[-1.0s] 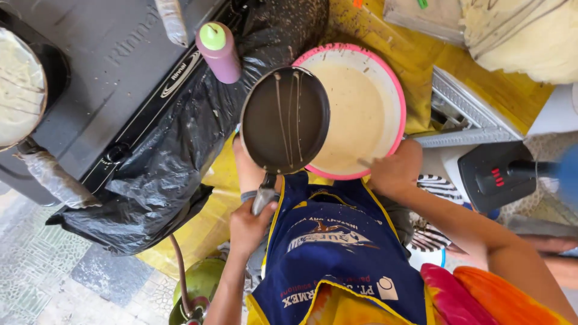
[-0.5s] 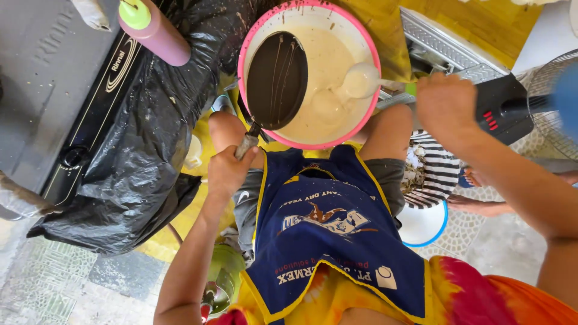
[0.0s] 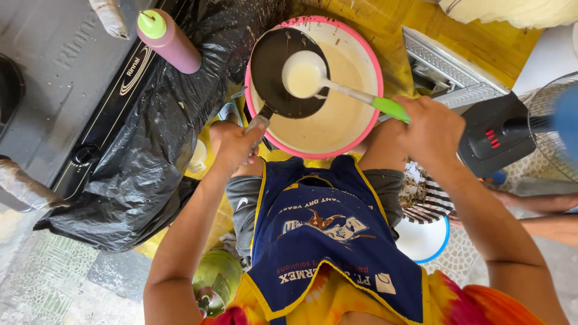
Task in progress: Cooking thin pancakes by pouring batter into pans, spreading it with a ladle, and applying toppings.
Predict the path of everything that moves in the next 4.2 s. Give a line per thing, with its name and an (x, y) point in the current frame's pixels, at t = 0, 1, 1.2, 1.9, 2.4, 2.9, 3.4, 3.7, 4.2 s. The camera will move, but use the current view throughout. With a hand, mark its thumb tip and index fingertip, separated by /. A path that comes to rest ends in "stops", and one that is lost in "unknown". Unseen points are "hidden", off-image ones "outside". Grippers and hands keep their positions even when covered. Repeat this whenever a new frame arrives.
small black frying pan with wrapped handle: (288, 73) (289, 50) (315, 86) (328, 83) (340, 83) (335, 82) (336, 89) (332, 91) (302, 89)
ladle with green handle: (341, 89) (326, 88) (341, 79) (374, 78) (366, 62) (359, 62) (367, 55) (352, 70) (376, 81)
left hand: (262, 128)/(258, 144) (286, 135)/(288, 149) (285, 123)/(287, 144) (305, 159)/(301, 165) (312, 162)/(307, 169) (302, 157)/(300, 165) (300, 157)/(299, 167) (298, 155)/(295, 165) (274, 151)/(255, 151)
right hand: (403, 121)/(398, 102) (403, 131)/(386, 108) (397, 121)/(395, 103) (429, 130)/(426, 107) (422, 118)/(412, 91) (416, 113)/(409, 92) (419, 109)/(413, 88) (398, 118)/(394, 96) (404, 128)/(406, 110)

